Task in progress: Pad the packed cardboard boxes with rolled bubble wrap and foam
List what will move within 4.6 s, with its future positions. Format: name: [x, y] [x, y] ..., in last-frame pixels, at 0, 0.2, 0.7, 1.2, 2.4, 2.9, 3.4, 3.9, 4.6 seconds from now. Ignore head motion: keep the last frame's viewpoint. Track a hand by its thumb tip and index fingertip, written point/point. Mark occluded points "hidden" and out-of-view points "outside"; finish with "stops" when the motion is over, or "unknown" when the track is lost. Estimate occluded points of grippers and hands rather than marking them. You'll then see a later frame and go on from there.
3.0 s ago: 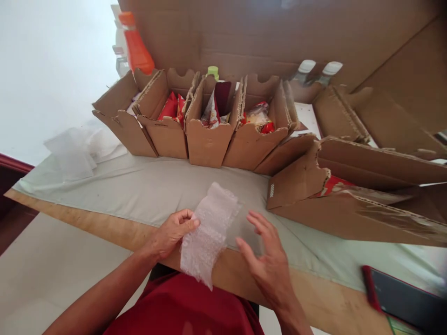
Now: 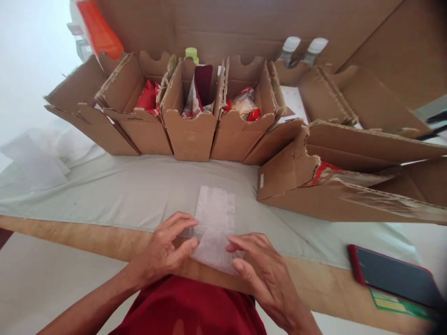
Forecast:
short bubble wrap strip: [214, 229] [214, 229] [221, 237] [224, 239] [224, 218] [220, 233] [221, 233] [221, 231] [224, 225]
left hand: [193, 235]/[199, 226] [193, 217]/[194, 210] [210, 211]/[208, 200] [222, 221]/[211, 217] [210, 224]/[211, 201] [185, 294]/[207, 285] [203, 282]/[210, 283] [208, 252]/[210, 251] [199, 242]/[215, 229]
right hand: [237, 253]/[230, 238] [232, 238]/[229, 226] [254, 235]/[251, 223] [251, 217]/[246, 206] [230, 193]/[236, 177] [230, 190]/[234, 172] [230, 190]/[232, 172] [232, 283]/[234, 245] [231, 280]/[224, 263]

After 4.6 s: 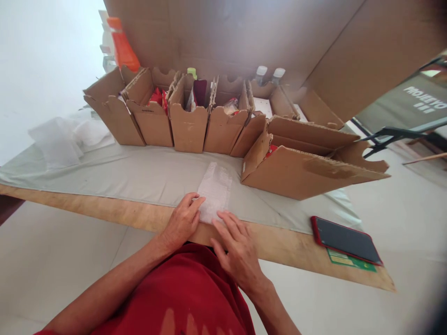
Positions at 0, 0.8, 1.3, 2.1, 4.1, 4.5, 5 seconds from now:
short bubble wrap strip: [214, 194] [217, 185] [219, 190] [218, 190] [383, 143] [305, 147] [288, 161]
left hand: [195, 210]/[208, 199] [201, 197]/[207, 195] [211, 192]/[218, 190] [211, 194]/[219, 191] [276, 167]/[295, 168] [274, 167]/[292, 169] [246, 173]/[252, 144]
right hand: [220, 232]/[214, 219] [221, 210]/[216, 204] [225, 204]/[217, 203] [225, 195]/[220, 195] [403, 138]/[395, 140] [303, 141]/[301, 154] unknown

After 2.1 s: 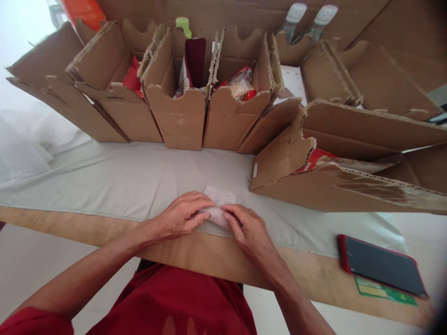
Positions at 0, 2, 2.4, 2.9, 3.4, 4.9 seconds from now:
short bubble wrap strip: [219, 207] outside [372, 163] [329, 177] [306, 188] [428, 242]
cardboard box with red snack packets: [353, 167] [353, 167] [353, 167] [353, 167] [347, 188] [415, 218]
left hand: [209, 214]/[219, 209] [310, 194]/[347, 199] [307, 192]/[341, 200] [259, 192]/[271, 152] [282, 219]/[262, 177] [352, 326]/[361, 249]
right hand: [228, 214]/[221, 212] outside [371, 152]/[357, 169] unknown

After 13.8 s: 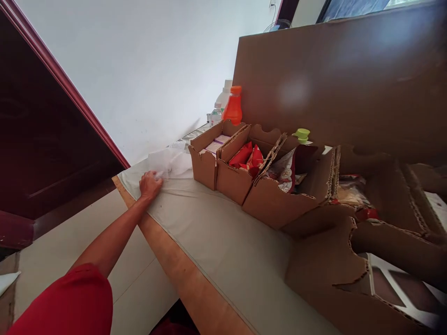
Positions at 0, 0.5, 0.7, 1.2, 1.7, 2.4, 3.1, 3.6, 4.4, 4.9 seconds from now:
long bubble wrap strip: [150, 171] [208, 278] outside outside outside outside outside [249, 282] [245, 284] [243, 295]
left hand: [163, 172]/[156, 167] [187, 296]/[200, 298] unknown

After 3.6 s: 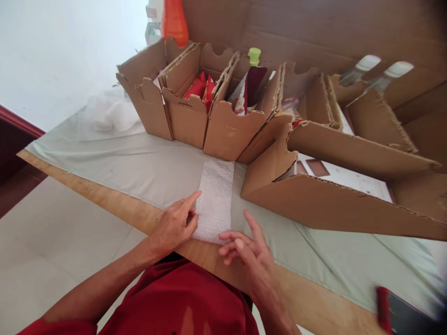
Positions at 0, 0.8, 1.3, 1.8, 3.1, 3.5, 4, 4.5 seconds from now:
long bubble wrap strip: [215, 202] [212, 206] [211, 214] [214, 209] [388, 162] [293, 165] [289, 169] [286, 165]
left hand: [193, 212]/[202, 192] [196, 222]/[202, 211] [195, 231]/[204, 219] [186, 220]/[187, 207] [230, 235]/[237, 228] [231, 240]/[240, 235] [237, 223]/[249, 212] [290, 206]/[275, 167]
right hand: [235, 236]/[241, 212] [230, 237]/[224, 227] [226, 238]/[218, 231] [221, 223]/[218, 214] outside/[445, 154] [298, 152]/[289, 146] unknown

